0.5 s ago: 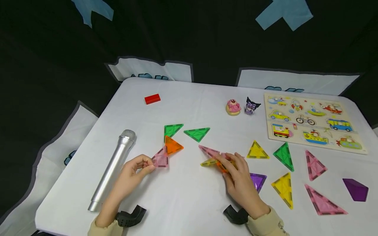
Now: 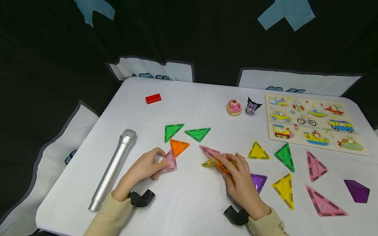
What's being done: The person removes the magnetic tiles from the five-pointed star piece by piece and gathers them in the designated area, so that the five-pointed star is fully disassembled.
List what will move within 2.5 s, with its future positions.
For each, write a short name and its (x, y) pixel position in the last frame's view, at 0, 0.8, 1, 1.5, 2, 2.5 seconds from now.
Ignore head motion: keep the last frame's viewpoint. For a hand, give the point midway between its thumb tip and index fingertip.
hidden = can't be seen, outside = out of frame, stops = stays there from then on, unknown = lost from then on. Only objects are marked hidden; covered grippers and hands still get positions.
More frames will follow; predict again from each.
pink triangular magnetic tile: (168, 163) (170, 160) (156, 159) (153, 162) stops
orange triangular magnetic tile: (178, 147) (186, 155) stops
pink triangular magnetic tile: (210, 153) (210, 153) (210, 153) (210, 153) (214, 146) (223, 141)
left hand: (163, 161) (168, 156) (156, 156) (160, 150) (215, 153) (214, 144)

